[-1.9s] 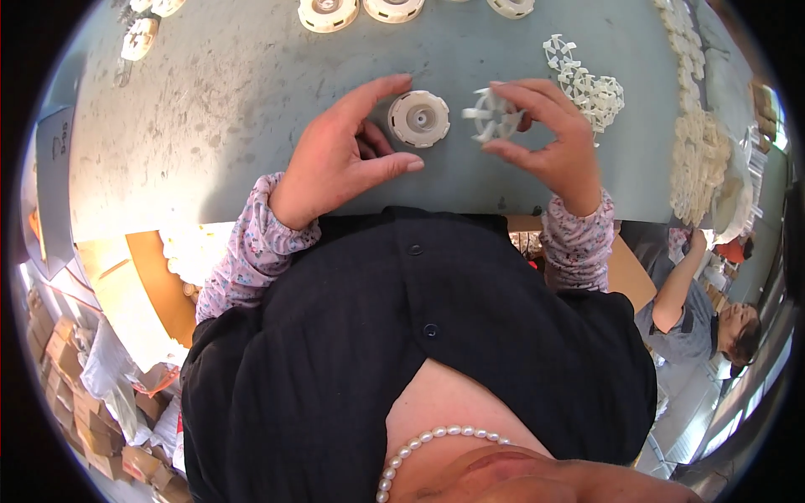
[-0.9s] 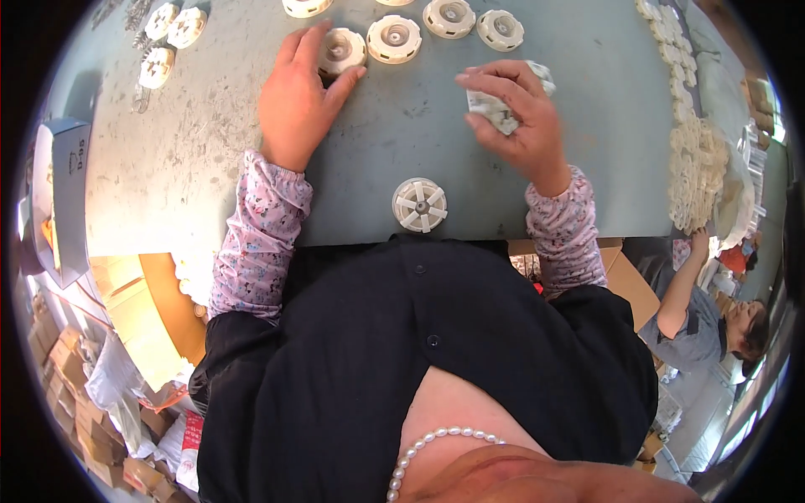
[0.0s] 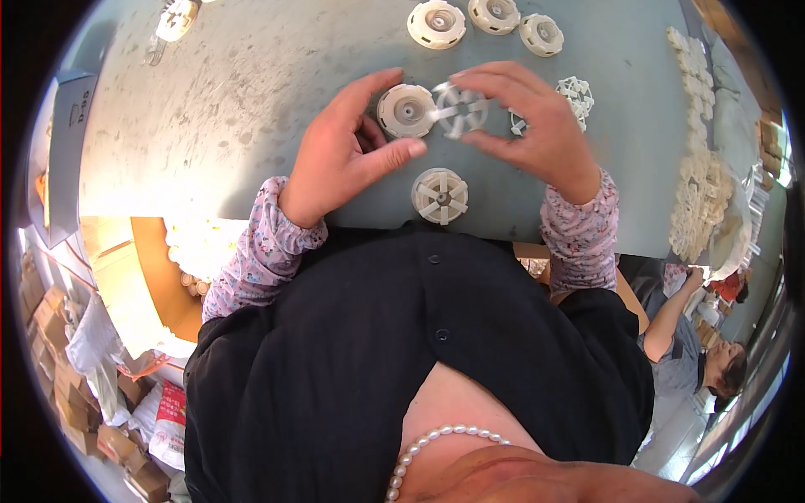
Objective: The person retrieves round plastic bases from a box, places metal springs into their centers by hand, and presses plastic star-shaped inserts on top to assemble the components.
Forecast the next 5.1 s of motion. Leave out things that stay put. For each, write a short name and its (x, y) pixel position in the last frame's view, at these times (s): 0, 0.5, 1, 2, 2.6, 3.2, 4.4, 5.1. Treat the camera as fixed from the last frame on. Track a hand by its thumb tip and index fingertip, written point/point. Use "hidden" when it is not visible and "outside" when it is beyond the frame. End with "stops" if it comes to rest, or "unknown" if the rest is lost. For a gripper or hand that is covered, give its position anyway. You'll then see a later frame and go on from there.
round cream plastic base: (407, 111) (409, 129) (412, 151) stops
round cream plastic base: (436, 24) (436, 24) (439, 30) (425, 78) (418, 81) (413, 82) (405, 108) (405, 108)
round cream plastic base: (494, 13) (494, 13) (494, 13) (494, 13) (494, 13) (494, 13) (494, 13) (436, 41)
white star-shaped insert: (459, 109) (410, 129) (412, 151) stops
white star-shaped insert: hidden hidden (521, 90) (515, 95) (577, 104) (463, 60) (405, 108) (405, 108)
white star-shaped insert: hidden hidden hidden hidden hidden hidden (525, 64) (474, 46)
left hand: (411, 147)/(398, 79) (399, 137)/(397, 84) (441, 54)/outside (430, 109)/(434, 56) (419, 111)/(431, 57) (411, 100)/(413, 53) outside (435, 72)/(429, 20)
right hand: (472, 129)/(461, 80) (439, 146)/(424, 93) (513, 114)/(524, 76) (517, 113)/(522, 70) (567, 118)/(585, 75) (458, 97)/(465, 36) (524, 76)/(544, 57) (482, 75)/(478, 26)

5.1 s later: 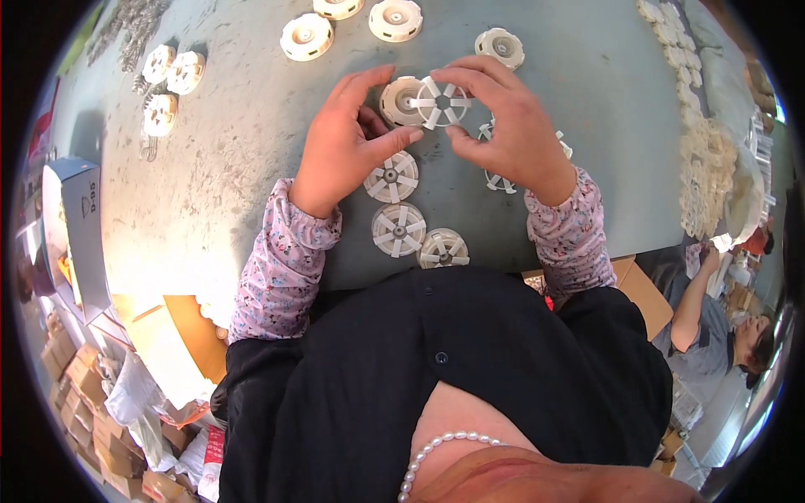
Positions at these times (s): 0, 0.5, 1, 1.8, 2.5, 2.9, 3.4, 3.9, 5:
round cream plastic base: (405, 101) (408, 101) (425, 143) stops
round cream plastic base: (499, 49) (499, 49) (501, 49) (467, 65) (461, 69) (275, 153) stops
white star-shaped insert: (441, 102) (408, 101) (425, 143) stops
white star-shaped insert: hidden hidden (526, 104) (561, 100) (459, 72) (294, 155) stops
tangled metal springs: hidden hidden hidden outside outside outside (412, 64) (398, 68) (378, 62)
left hand: (412, 131)/(395, 76) (403, 110)/(397, 75) (491, 65)/(494, 24) (444, 77)/(448, 38) (453, 81)/(454, 45) (296, 90)/(293, 78) (412, 91)/(412, 40) (380, 80)/(390, 51) (383, 75)/(387, 45)
right hand: (457, 125)/(443, 75) (425, 122)/(406, 81) (512, 108)/(521, 85) (556, 123)/(556, 81) (477, 91)/(467, 50) (546, 26)/(543, 10) (430, 64)/(421, 66) (411, 85)/(414, 55) (415, 69)/(406, 58)

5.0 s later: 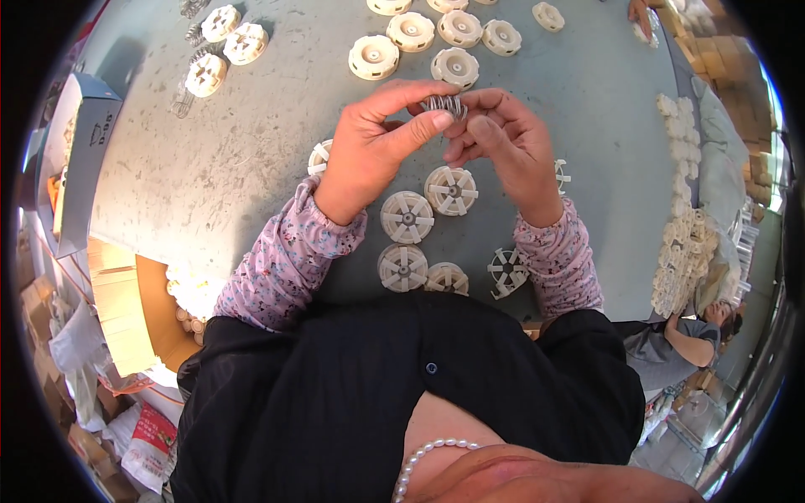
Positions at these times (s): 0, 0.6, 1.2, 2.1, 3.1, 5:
round cream plastic base: (374, 58) (374, 58) (374, 58) (374, 58) (407, 124) (408, 121)
white star-shaped insert: (508, 272) (508, 272) (508, 272) (508, 272) (508, 272) (499, 292)
tangled metal springs: (444, 107) (415, 81) (425, 90) (368, 49) (407, 124) hidden
left hand: (445, 120)/(453, 94) (395, 79)/(409, 75) (414, 99)/(413, 74) (377, 53)/(375, 35) (410, 153)/(403, 99) (457, 285)/(482, 209)
right hand: (471, 123)/(463, 110) (487, 88)/(483, 75) (448, 92)/(444, 84) (458, 95)/(452, 70) (530, 203)/(531, 167) (478, 257)/(485, 236)

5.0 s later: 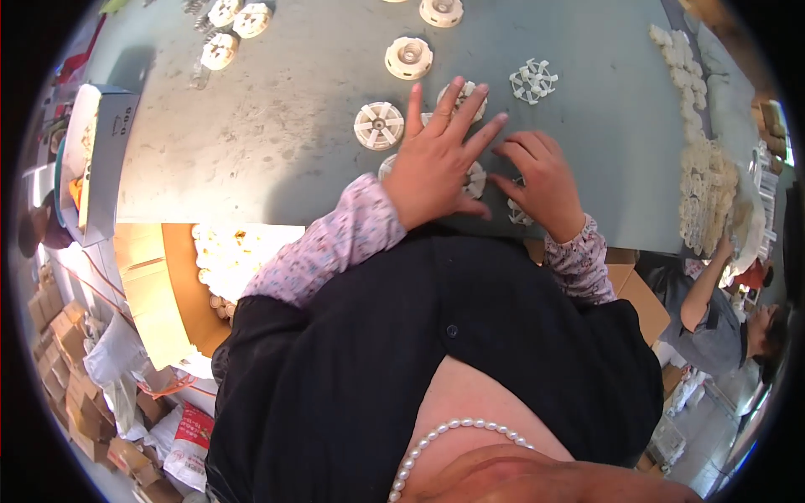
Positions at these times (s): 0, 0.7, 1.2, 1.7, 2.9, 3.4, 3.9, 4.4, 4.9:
round cream plastic base: (409, 57) (409, 57) (413, 57) (395, 103) (416, 172) stops
round cream plastic base: (441, 10) (441, 10) (441, 10) (441, 10) (446, 8) (410, 79) (409, 88) (405, 84) (340, 115)
white star-shaped insert: (521, 204) (522, 171) (483, 110) (452, 118) (416, 172) stops
white star-shaped insert: hidden hidden hidden hidden (483, 122) (478, 113) (473, 95) (405, 84) (340, 115)
left hand: (480, 204)/(490, 123) (199, 221)/(166, 204) (421, 85)/(410, 33) (396, 141)/(379, 72) (456, 30)/outside (414, 104)/(412, 49) (413, 120)/(400, 69) (406, 101)/(395, 66) (252, 21)/(224, 11)
right hand: (497, 175)/(498, 152) (506, 117)/(519, 113) (500, 135)/(497, 101) (467, 139)/(441, 94) (491, 132)/(487, 100) (484, 135)/(477, 114) (476, 122)/(468, 79) (418, 109)/(404, 69) (291, 28)/(283, 8)

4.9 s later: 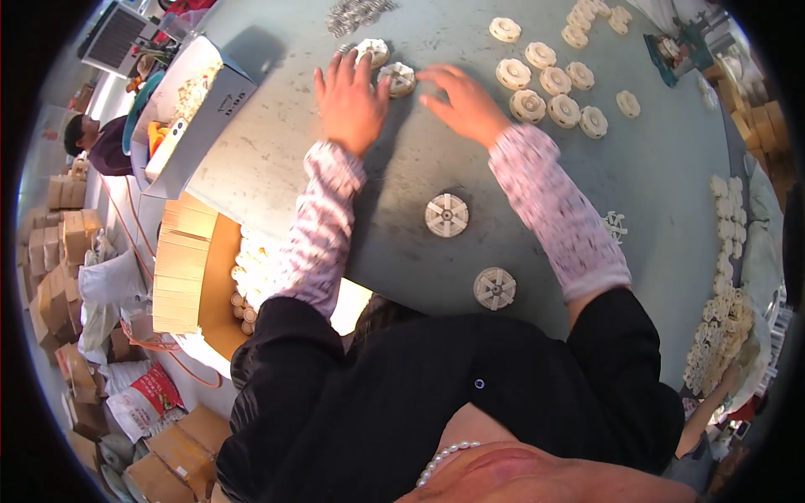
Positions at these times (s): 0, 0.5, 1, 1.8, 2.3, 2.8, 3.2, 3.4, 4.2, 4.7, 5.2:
assembled base with star insert: (352, 93) (352, 93) (382, 157) hidden hidden hidden hidden hidden hidden hidden hidden
assembled base with star insert: (398, 79) (438, 140) (435, 163) hidden hidden hidden hidden hidden hidden hidden hidden
assembled base with star insert: (371, 53) (387, 115) (408, 197) hidden hidden hidden hidden hidden hidden hidden hidden
round cream plastic base: (504, 29) (504, 29) (504, 29) (504, 29) (507, 31) (510, 72) (475, 136) (459, 150) stops
round cream plastic base: (540, 55) (540, 55) (540, 55) (540, 55) (540, 55) (517, 96) (487, 167) (486, 180) stops
round cream plastic base: (580, 75) (580, 75) (580, 75) (580, 75) (580, 75) (548, 99) (517, 149) (514, 156) stops
round cream plastic base: (513, 73) (513, 73) (513, 73) (513, 73) (513, 73) (487, 106) (452, 189) (444, 196) stops
round cream plastic base: (555, 80) (555, 80) (555, 80) (555, 80) (555, 80) (539, 125) (528, 187) stops
round cream plastic base: (527, 106) (527, 106) (527, 106) (527, 106) (527, 106) (511, 132) (496, 206) (500, 221) stops
round cream plastic base: (563, 111) (563, 111) (563, 111) (563, 111) (563, 111) (559, 157) (553, 217) stops
round cream plastic base: (592, 122) (592, 122) (592, 122) (592, 122) (592, 122) (576, 137) (557, 175) stops
round cream plastic base: (628, 104) (628, 104) (628, 104) (628, 104) (626, 109) (558, 88) (527, 125) stops
tangled metal springs: hidden (352, 75) (352, 75) (352, 75) (352, 75) (352, 75) (352, 75) (336, 74) (447, 163) (541, 259) (539, 257)
left hand: (390, 80)/(368, 55) (431, 161)/(425, 122) (439, 210)/(416, 149) (244, 218)/(219, 195) (493, 31)/(474, 11) (524, 86)/(529, 75) (482, 138)/(483, 115) (360, 79)/(328, 60) (398, 147)/(401, 155) (534, 250)/(521, 271) (544, 237)/(520, 275)
right hand: (423, 106)/(421, 80) (482, 130)/(471, 130) (502, 307)/(503, 225) (321, 282)/(284, 225) (619, 100)/(630, 89) (539, 94)/(534, 74) (515, 142)/(503, 105) (581, 202)/(597, 147) (566, 249)/(582, 224) (534, 272)/(540, 255) (547, 270)/(561, 259)

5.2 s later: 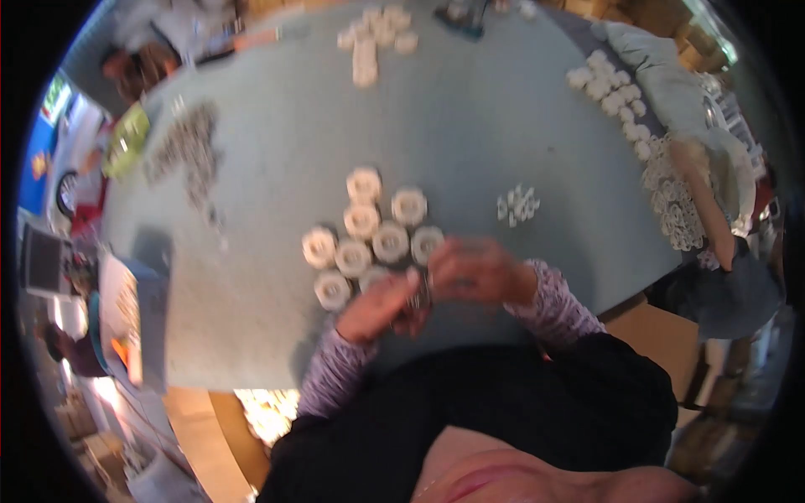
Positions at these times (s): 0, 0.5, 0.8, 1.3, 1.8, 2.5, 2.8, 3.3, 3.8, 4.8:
tangled metal springs: (419, 292) (438, 311) (429, 288) (411, 275) (417, 276) (393, 255) (391, 254) (381, 261) (371, 258) (327, 284)
metal coil spring: hidden hidden (460, 252) (429, 246) stops
metal coil spring: hidden hidden hidden hidden hidden (415, 203) (399, 213) (399, 213) (399, 213) hidden
metal coil spring: hidden hidden hidden hidden hidden hidden hidden hidden (389, 272) (363, 215)
left hand: (415, 272)/(425, 311) (444, 289)/(441, 317) (428, 269)/(449, 289) (405, 266)/(430, 254) (412, 265)/(421, 266) (391, 262)/(397, 241) (400, 269)/(390, 243) (376, 254)/(389, 254) (363, 248)/(373, 250) (269, 247)/(325, 217)
right hand: (435, 296)/(438, 280) (462, 311)/(456, 294) (466, 263)/(463, 241) (436, 253)/(433, 231) (439, 280)/(430, 271) (418, 206)/(413, 193) (416, 248)/(407, 233) (421, 262)/(409, 251) (408, 278)/(395, 270) (367, 219)/(357, 208)

